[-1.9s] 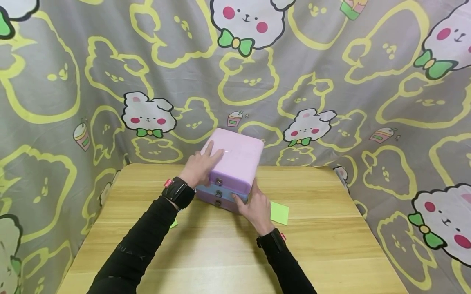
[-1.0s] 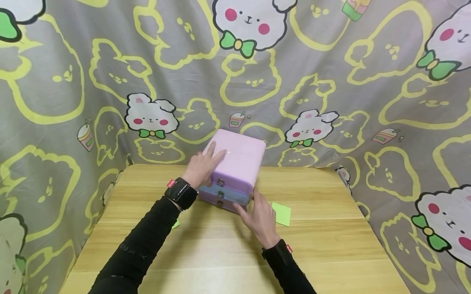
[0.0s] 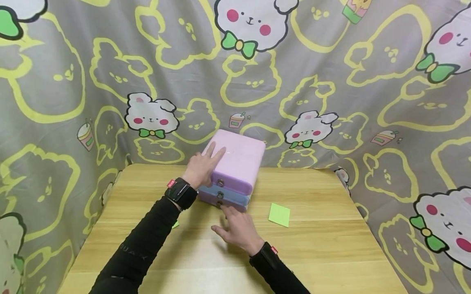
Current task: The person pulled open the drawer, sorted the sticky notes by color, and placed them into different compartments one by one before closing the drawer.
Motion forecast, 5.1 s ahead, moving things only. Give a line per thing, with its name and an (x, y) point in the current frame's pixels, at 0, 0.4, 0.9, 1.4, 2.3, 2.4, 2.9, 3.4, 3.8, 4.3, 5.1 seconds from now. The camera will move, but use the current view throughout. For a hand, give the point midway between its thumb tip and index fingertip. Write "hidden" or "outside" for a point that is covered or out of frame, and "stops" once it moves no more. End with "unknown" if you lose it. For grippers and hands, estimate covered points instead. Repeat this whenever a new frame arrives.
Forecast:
purple plastic drawer: (220, 203) (220, 203) (220, 203) (220, 203) (220, 203) (220, 204) (219, 207) (218, 209) (215, 216) stops
right hand: (216, 218) (214, 219) (215, 219) (214, 220) (212, 227) (211, 229) (209, 236) (207, 242) (202, 257) (201, 261) (217, 228)

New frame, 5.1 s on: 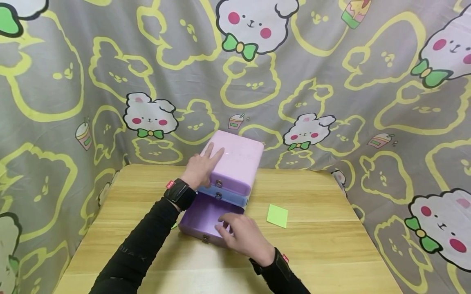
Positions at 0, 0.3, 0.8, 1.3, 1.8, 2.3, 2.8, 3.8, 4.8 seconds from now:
right hand: (217, 228) (235, 215) (261, 201) (274, 196) (279, 197) (279, 202) (277, 213) (277, 217) (281, 213)

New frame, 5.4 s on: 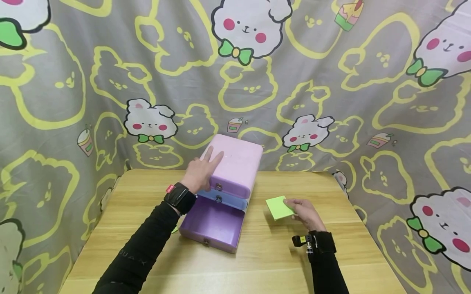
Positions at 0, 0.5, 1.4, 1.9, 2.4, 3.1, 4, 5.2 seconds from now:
green sticky note pad: (280, 207) (283, 194) (263, 191) (246, 200) (234, 207) (226, 215) (225, 222) (226, 231)
right hand: (286, 204) (287, 191) (267, 182) (251, 190) (237, 200) (228, 209) (223, 217) (226, 226)

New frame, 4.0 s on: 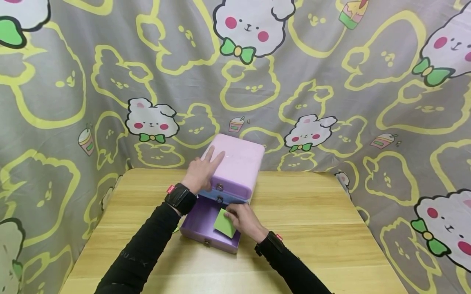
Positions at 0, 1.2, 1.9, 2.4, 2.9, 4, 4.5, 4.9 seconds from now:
right hand: (225, 217) (227, 227) (228, 219) (228, 218) (226, 209) (228, 177) (231, 173) (237, 161)

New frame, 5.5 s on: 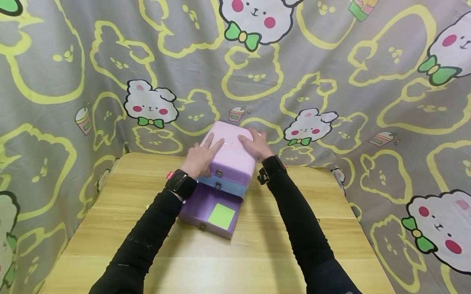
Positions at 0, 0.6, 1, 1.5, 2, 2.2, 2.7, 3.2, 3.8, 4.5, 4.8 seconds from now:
green sticky note pad: (174, 211) (174, 211) (174, 211) (174, 211) (174, 211) (184, 213) (182, 211) (184, 200) (191, 186) (213, 182) (217, 188)
left hand: (215, 158) (208, 161) (189, 168) (170, 198) (167, 209) (166, 211) (163, 206) (162, 200) (164, 185) (188, 182) (199, 187)

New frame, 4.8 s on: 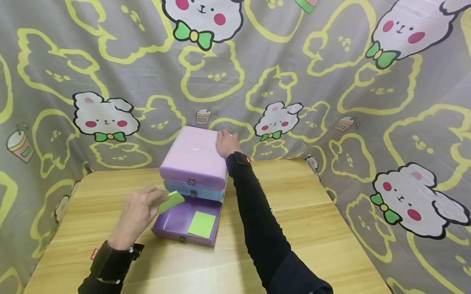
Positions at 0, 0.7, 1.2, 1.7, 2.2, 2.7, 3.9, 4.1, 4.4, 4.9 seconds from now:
green sticky note pad: (170, 202) (185, 214) (186, 220) (186, 223) stops
left hand: (166, 199) (185, 209) (187, 214) (187, 217) (189, 218) (187, 217) (176, 226) (182, 242) (186, 247) (186, 243)

